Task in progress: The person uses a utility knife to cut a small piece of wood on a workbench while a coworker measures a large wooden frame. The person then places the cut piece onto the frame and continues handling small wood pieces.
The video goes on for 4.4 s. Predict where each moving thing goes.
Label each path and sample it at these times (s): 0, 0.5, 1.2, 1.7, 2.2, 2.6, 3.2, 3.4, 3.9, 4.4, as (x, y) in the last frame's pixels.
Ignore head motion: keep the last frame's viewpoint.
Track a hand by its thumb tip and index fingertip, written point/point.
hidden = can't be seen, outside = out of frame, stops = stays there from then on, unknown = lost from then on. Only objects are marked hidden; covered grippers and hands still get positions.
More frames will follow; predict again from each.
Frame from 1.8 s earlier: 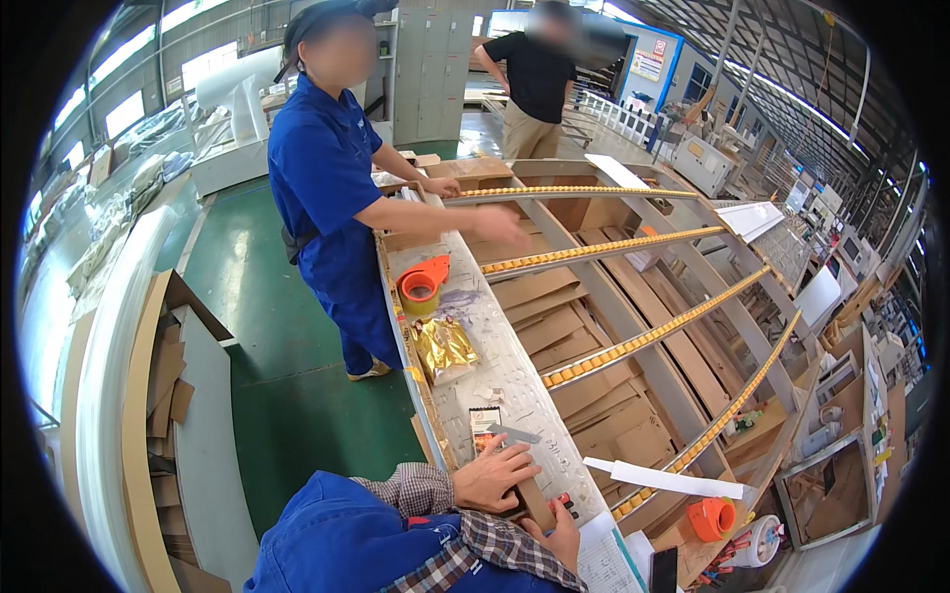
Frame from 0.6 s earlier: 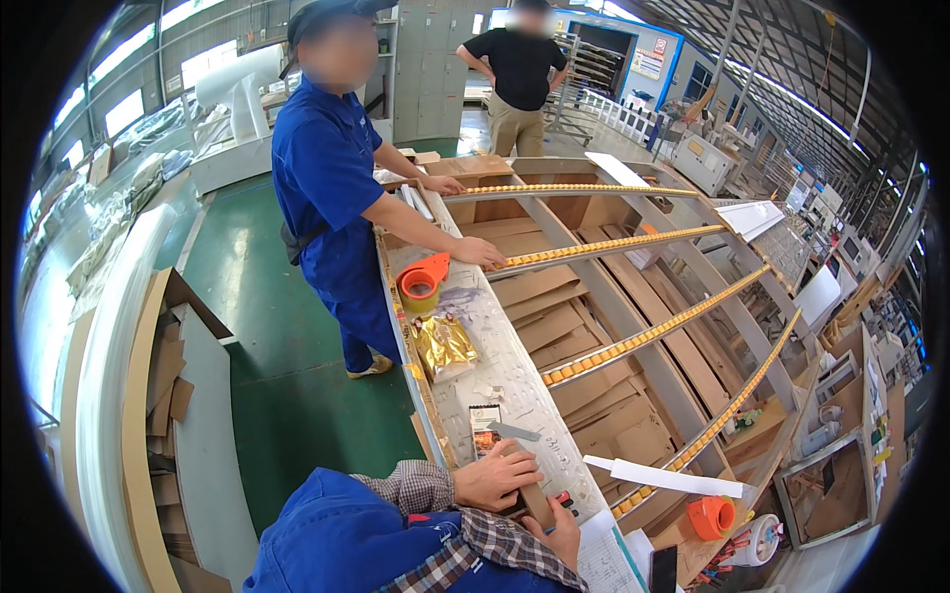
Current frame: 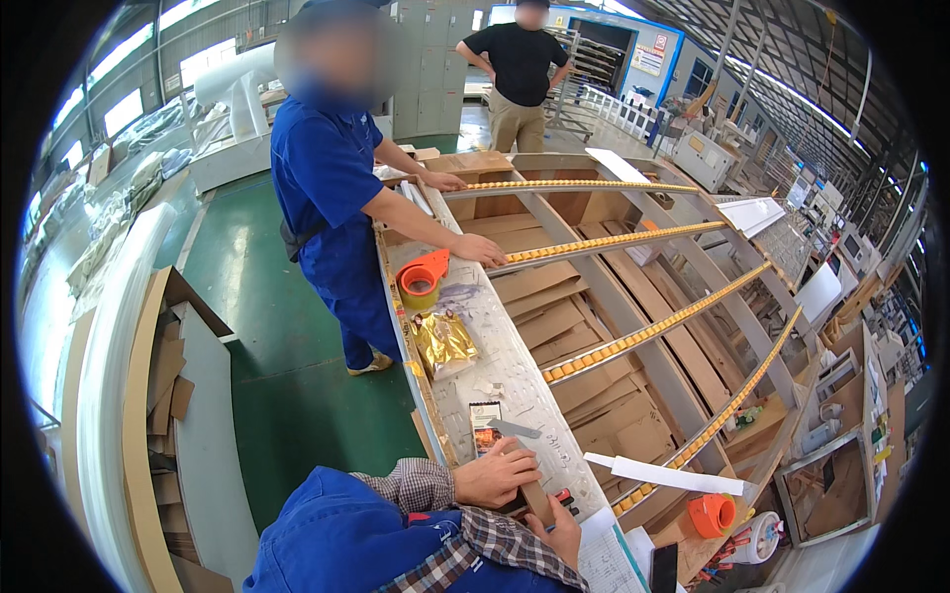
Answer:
left hand: (516, 486)/(538, 475) (516, 486)/(538, 475) (515, 496)/(541, 472) (496, 462)/(504, 425) (504, 445)/(515, 422) (502, 441)/(506, 434) (500, 448)/(508, 443) (501, 448)/(509, 443) (499, 449)/(509, 443) (487, 450)/(509, 442)

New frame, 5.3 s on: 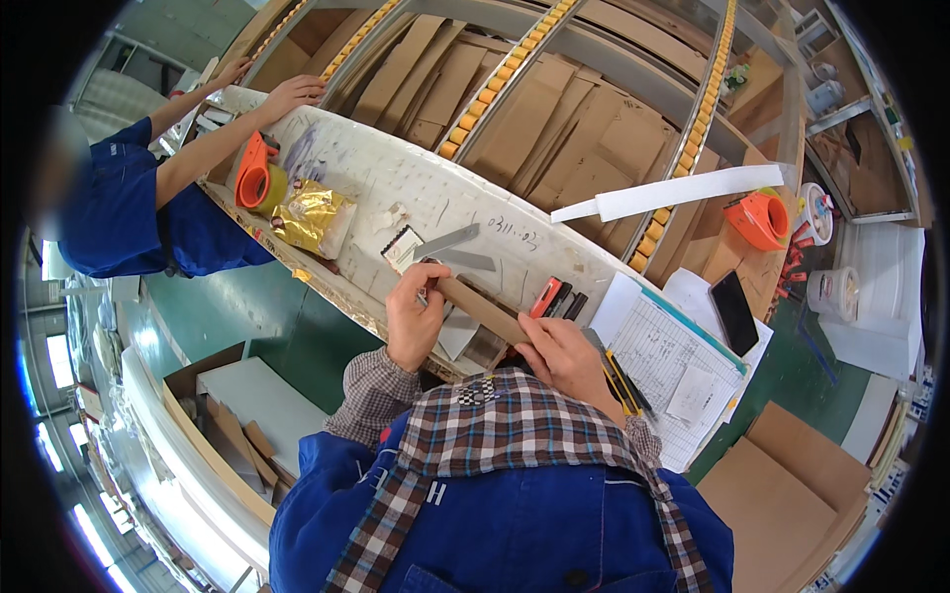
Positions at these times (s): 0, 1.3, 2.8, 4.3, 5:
small brown wood strip: (484, 311) (507, 316) (513, 307) (516, 303) (522, 296)
left hand: (432, 288)/(443, 270) (458, 287)/(455, 262) (468, 288)/(468, 267) (471, 278)/(464, 254) (476, 268)/(477, 256)
right hand: (521, 350)/(524, 318) (529, 351)/(556, 319) (538, 341)/(551, 336) (531, 330)/(545, 327) (531, 337)/(547, 293)

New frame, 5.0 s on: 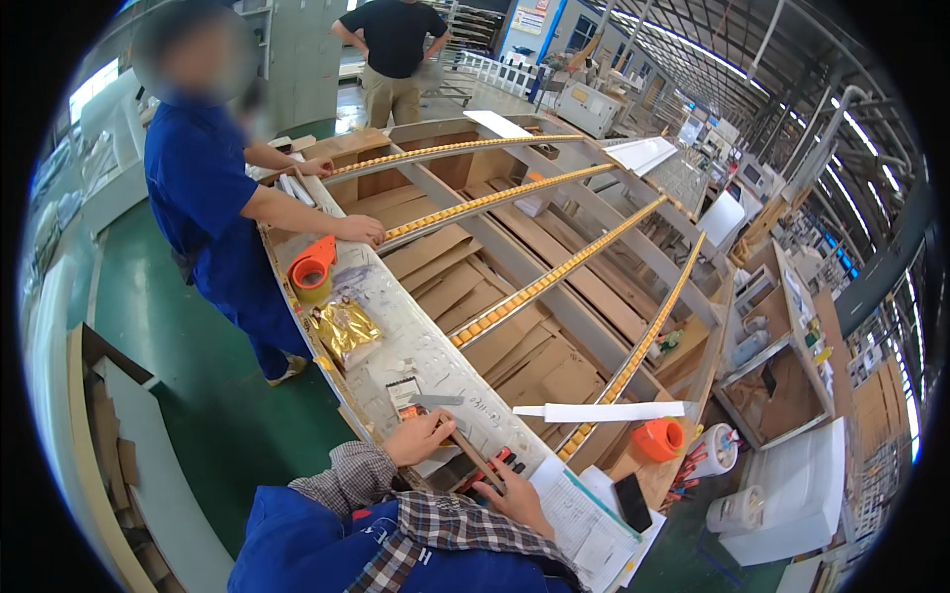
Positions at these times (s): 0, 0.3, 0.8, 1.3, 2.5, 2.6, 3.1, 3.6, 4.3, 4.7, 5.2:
small brown wood strip: (475, 457) (470, 455) (474, 459) (473, 452) (468, 454) (467, 457) (464, 450) (472, 448) (489, 443) (466, 448) (466, 451)
left hand: (451, 425)/(448, 421) (444, 425)/(441, 420) (450, 426)/(448, 422) (454, 424)/(450, 420) (449, 425)/(445, 422) (448, 425)/(444, 423) (447, 425)/(442, 422) (443, 433)/(433, 413) (425, 463)/(420, 451) (418, 453)/(414, 449) (424, 451)/(423, 429)
right hand: (475, 487)/(492, 461) (477, 484)/(486, 467) (481, 486)/(489, 472) (482, 483)/(487, 476) (481, 484)/(487, 477) (479, 486)/(486, 476) (479, 482)/(485, 475) (483, 480)/(488, 475) (497, 476)/(495, 476) (482, 478)/(473, 483) (485, 476)/(472, 488)

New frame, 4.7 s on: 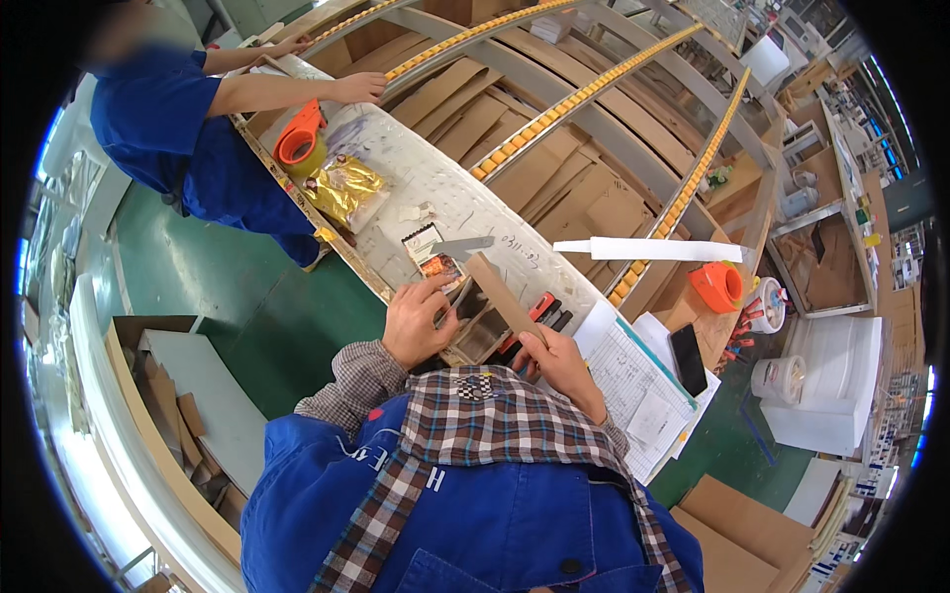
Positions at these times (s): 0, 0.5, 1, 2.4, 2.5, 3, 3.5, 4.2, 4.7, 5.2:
left hand: (450, 312)/(444, 309) (456, 309)/(451, 283) (457, 294)/(454, 255) (481, 267)/(483, 259) stops
right hand: (524, 334)/(516, 340) (528, 331)/(515, 345) (534, 327)/(520, 335) (533, 331)/(523, 332) (534, 330)/(524, 331) (534, 328)/(524, 326) (536, 327)/(526, 324) stops

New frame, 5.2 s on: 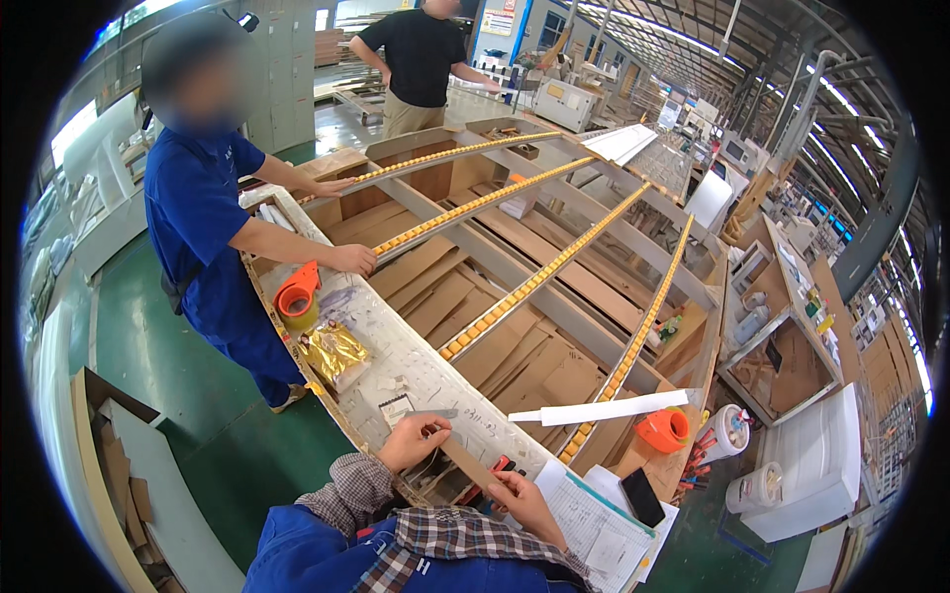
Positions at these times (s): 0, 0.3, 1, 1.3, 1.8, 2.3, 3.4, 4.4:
left hand: (447, 434)/(446, 428) (446, 435)/(444, 429) (432, 447)/(444, 428) (431, 449)/(442, 430) (433, 450)/(443, 433) (432, 469)/(432, 428) (417, 451)/(433, 432) (422, 437)/(420, 422)
right hand: (491, 485)/(487, 475) (481, 494)/(487, 475) (483, 495)/(489, 467) (483, 495)/(488, 467) (483, 495)/(493, 466) (471, 490)/(478, 461) stops

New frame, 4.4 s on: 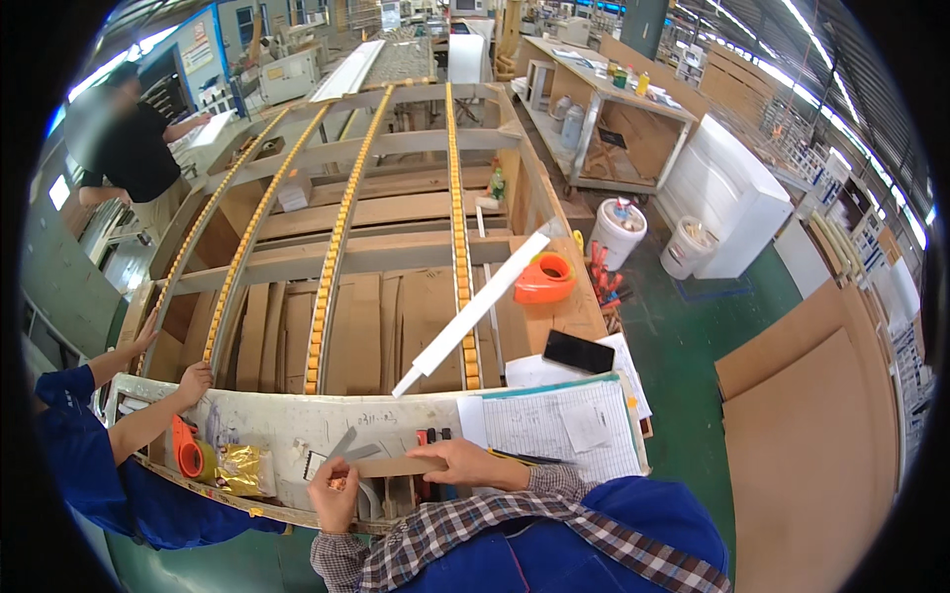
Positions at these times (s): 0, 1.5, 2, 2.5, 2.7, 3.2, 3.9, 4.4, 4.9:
left hand: (353, 470)/(342, 460) (369, 468)/(363, 454) (368, 467)/(360, 453) (363, 467)/(357, 452) (364, 469)/(357, 453) (366, 468)/(354, 445) (360, 468)/(353, 446) (361, 467)/(353, 452) (362, 460)/(358, 459)
right hand: (428, 479)/(407, 452) (432, 464)/(429, 447) (432, 463)/(428, 446) (434, 461)/(429, 443) (435, 461)/(429, 441) (430, 466)/(430, 445) (431, 466)/(431, 447) (432, 469)/(429, 450) (431, 474)/(427, 452)

